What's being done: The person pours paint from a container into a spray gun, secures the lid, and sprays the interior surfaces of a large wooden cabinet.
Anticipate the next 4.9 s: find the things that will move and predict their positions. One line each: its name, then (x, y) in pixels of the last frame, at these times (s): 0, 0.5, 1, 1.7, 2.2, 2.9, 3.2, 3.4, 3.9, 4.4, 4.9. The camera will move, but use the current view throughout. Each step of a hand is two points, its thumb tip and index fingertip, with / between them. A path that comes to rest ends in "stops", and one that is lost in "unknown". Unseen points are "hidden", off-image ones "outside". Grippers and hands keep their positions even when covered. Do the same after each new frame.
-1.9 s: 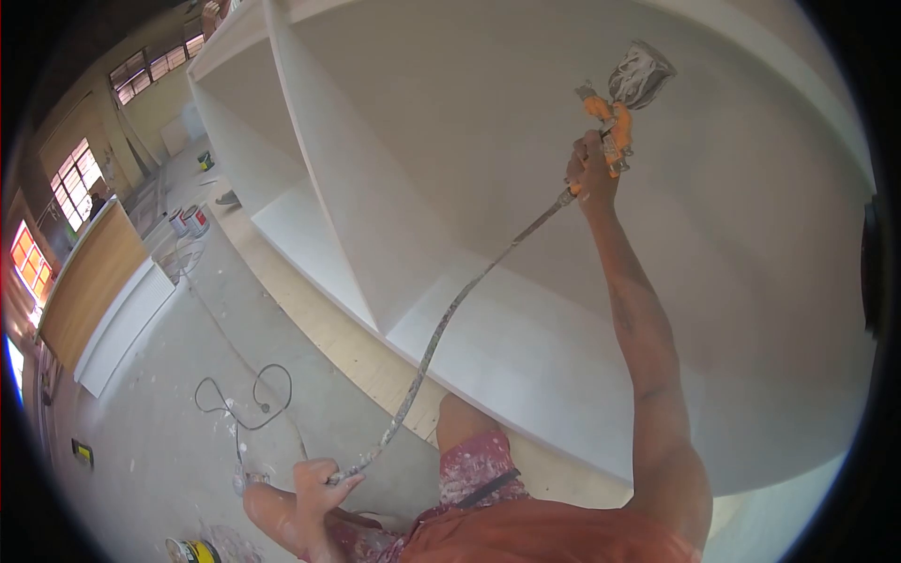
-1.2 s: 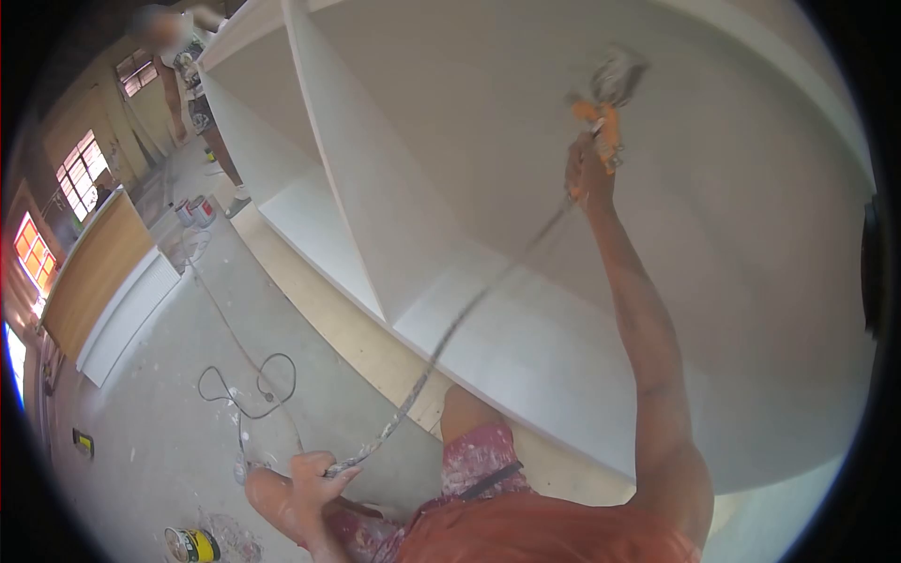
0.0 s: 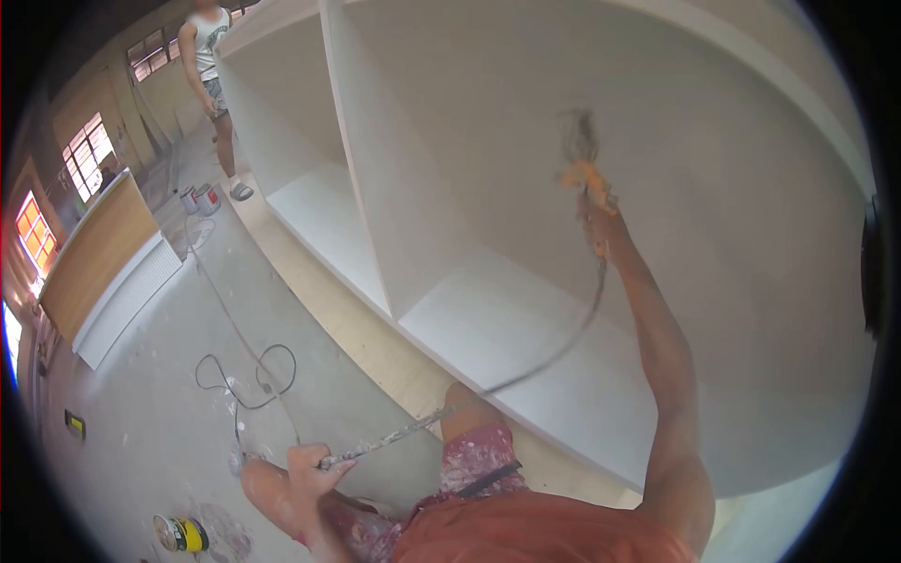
orange spray gun with metal cup: (586, 173) (634, 115) (564, 210) (556, 217) (626, 121) (623, 116) (571, 177) (552, 226) (609, 126) (574, 162) (551, 218)
paint-spattered air hose: (487, 393) (432, 322) (510, 422) (520, 426) (438, 331) (433, 326) (502, 402) (510, 440) (434, 347) (474, 394) (493, 442)
right hand: (583, 196)/(585, 208) (598, 131)/(598, 147) (559, 228)/(570, 241) (557, 239)/(567, 249) (598, 145)/(596, 160) (590, 139)/(588, 156) (565, 200)/(571, 215) (553, 247)/(564, 259) (584, 153)/(586, 173) (562, 189)/(563, 205) (551, 250)/(557, 262)

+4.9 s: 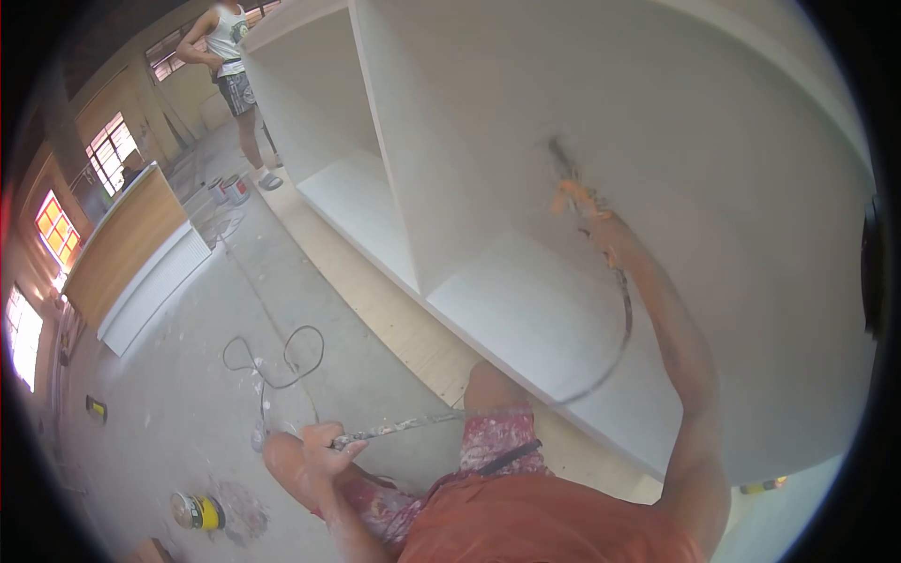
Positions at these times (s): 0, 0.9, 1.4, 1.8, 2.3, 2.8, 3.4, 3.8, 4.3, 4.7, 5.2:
orange spray gun with metal cup: (574, 191) (557, 209) (641, 111) (568, 198) (618, 131) (607, 133) (561, 225) (637, 128) (596, 195) (597, 213) (593, 193)
paint-spattered air hose: (518, 411) (515, 423) (443, 309) (513, 421) (470, 338) (486, 360) (508, 431) (435, 302) (472, 389) (473, 416) (432, 397)
left hand: (370, 444)/(333, 448) (364, 445)/(326, 446) (357, 442)/(319, 442) (363, 448)/(322, 450) (351, 444)/(316, 448) (352, 450)/(317, 450) (356, 451)/(319, 451) (346, 441)/(321, 445) (360, 445)/(322, 448) (342, 444)/(315, 446) (298, 395)/(287, 389)
right hand: (575, 222)/(581, 235) (563, 235)/(558, 231) (616, 130)/(610, 143) (566, 231)/(573, 239) (609, 151)/(603, 168) (589, 166)/(588, 178) (566, 256)/(571, 261) (602, 153)/(588, 150) (586, 226)/(574, 232) (589, 246)/(584, 261) (591, 223)/(586, 231)

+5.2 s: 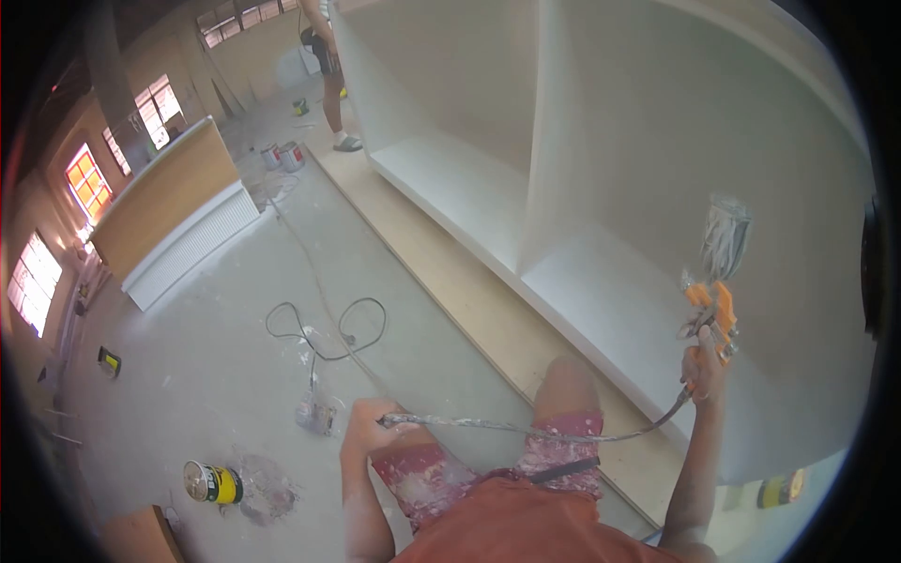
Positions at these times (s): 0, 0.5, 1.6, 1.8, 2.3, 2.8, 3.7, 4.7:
orange spray gun with metal cup: (715, 293) (718, 295) (710, 304) (709, 308) (706, 307) (707, 311) (692, 296) (686, 263)
paint-spattered air hose: (549, 435) (527, 454) (611, 469) (608, 467) (588, 473) (589, 469) (586, 457) (548, 433)
left hand: (420, 429)/(403, 419) (377, 479)/(386, 449) (552, 460)/(577, 501) (569, 486)/(607, 522) outside unknown
right hand: (710, 323)/(699, 319) (711, 332)/(696, 325) (710, 346)/(694, 338) (707, 346)/(692, 338) (708, 344)/(690, 335) (711, 348)/(696, 339) (687, 321)/(679, 327) (671, 287)/(670, 304)

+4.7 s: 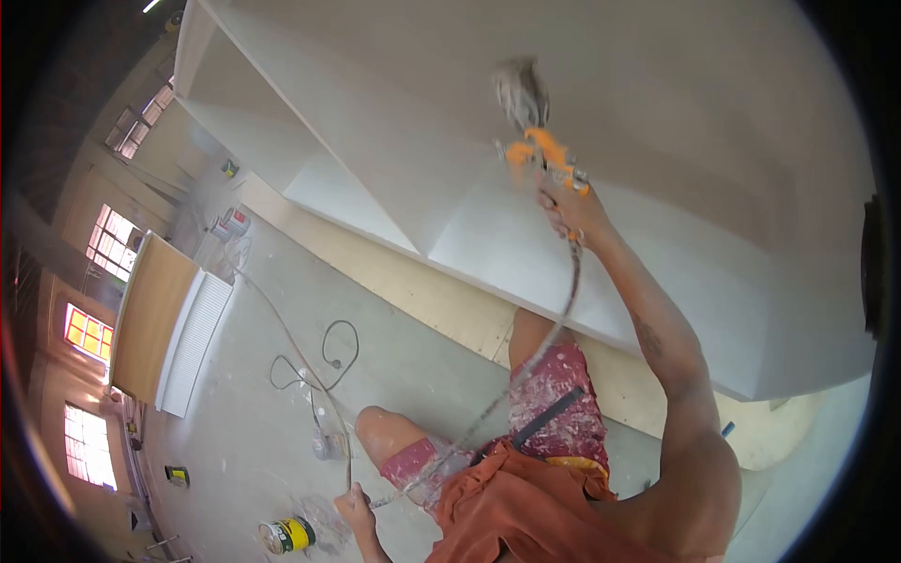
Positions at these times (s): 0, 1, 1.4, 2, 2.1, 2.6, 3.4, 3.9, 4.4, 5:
orange spray gun with metal cup: (539, 144) (532, 90) (529, 75) (557, 12) (542, 25) (518, 78) (501, 77) (501, 161) (528, 3) (488, 87)
paint-spattered air hose: (510, 390) (524, 374) (499, 359) (443, 310) (458, 325) (508, 381) (511, 383) (526, 432) (439, 320) (508, 387)
left hand: (353, 483)/(364, 506) (362, 460)/(363, 483) (345, 459)/(350, 482) (350, 460)/(351, 482) (345, 462)/(348, 484) (356, 462)/(357, 483) (356, 461)/(354, 481) stops
right hand: (533, 181)/(546, 200) (533, 129)/(542, 149) (531, 121)/(534, 133) (529, 54)/(528, 78) (531, 57)/(528, 82) (509, 124)/(518, 140) (501, 123)/(513, 142) (514, 196)/(535, 210) (501, 53)/(501, 81) (485, 136)/(498, 158)

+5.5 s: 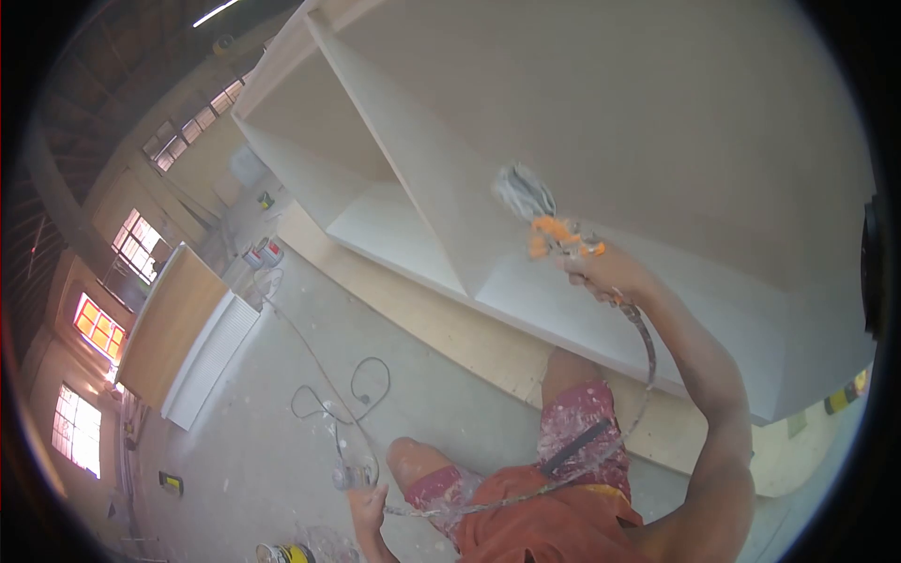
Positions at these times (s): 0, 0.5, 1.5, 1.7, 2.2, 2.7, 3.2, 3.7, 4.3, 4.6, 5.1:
orange spray gun with metal cup: (549, 228) (597, 131) (564, 109) (545, 101) (540, 280) (529, 266) (461, 66) (446, 110) (506, 233) (525, 319) (530, 292)
paint-spattered air hose: (552, 487) (480, 383) (466, 380) (471, 380) (517, 493) (511, 487) (461, 393) (493, 416) (512, 467) (512, 495) (504, 497)
left hand: (382, 486)/(378, 506) (375, 480)/(372, 500) (358, 480)/(357, 498) (354, 478)/(353, 499) (353, 475)/(351, 496) (353, 477)/(350, 495) (348, 480)/(348, 497) (346, 480)/(347, 498) (351, 473)/(351, 492) stops
right hand: (562, 261)/(574, 269) (571, 179)/(571, 205) (539, 158)/(517, 158) (516, 154)/(512, 179) (542, 314)/(559, 332) (525, 301)/(531, 313) (422, 127)/(432, 137) (418, 175)/(435, 176) (498, 284)/(515, 289) (526, 350)/(538, 352) (519, 330)/(522, 337)

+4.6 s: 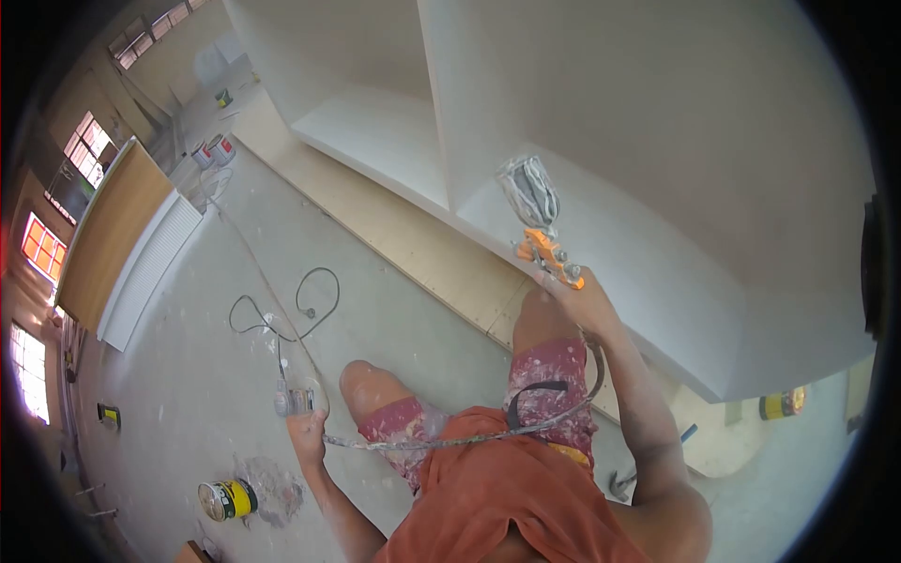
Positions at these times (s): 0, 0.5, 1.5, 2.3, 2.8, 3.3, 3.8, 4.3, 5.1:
orange spray gun with metal cup: (542, 242) (567, 213) (703, 10) (599, 228) (626, 134) (606, 138) (678, 47) (618, 88) (648, 61)
paint-spattered air hose: (493, 436) (483, 438) (427, 298) (499, 454) (494, 364) (541, 396) (467, 239) (576, 344) (554, 293)
left hand: (318, 410)/(314, 434) (315, 413)/(312, 437) (302, 413)/(306, 431) (320, 396)/(321, 421) (320, 423)/(321, 448) (350, 419)/(347, 445) (369, 396)/(360, 424) (402, 391)/(391, 418) (408, 387)/(394, 412)
right hand: (542, 276)/(547, 281) (549, 251)/(545, 260) (641, 18)/(598, 21) (596, 264)/(588, 280) (608, 164)/(602, 191) (612, 165)/(617, 185) (660, 66)/(646, 79) (617, 121)/(624, 137) (638, 86)/(635, 99)

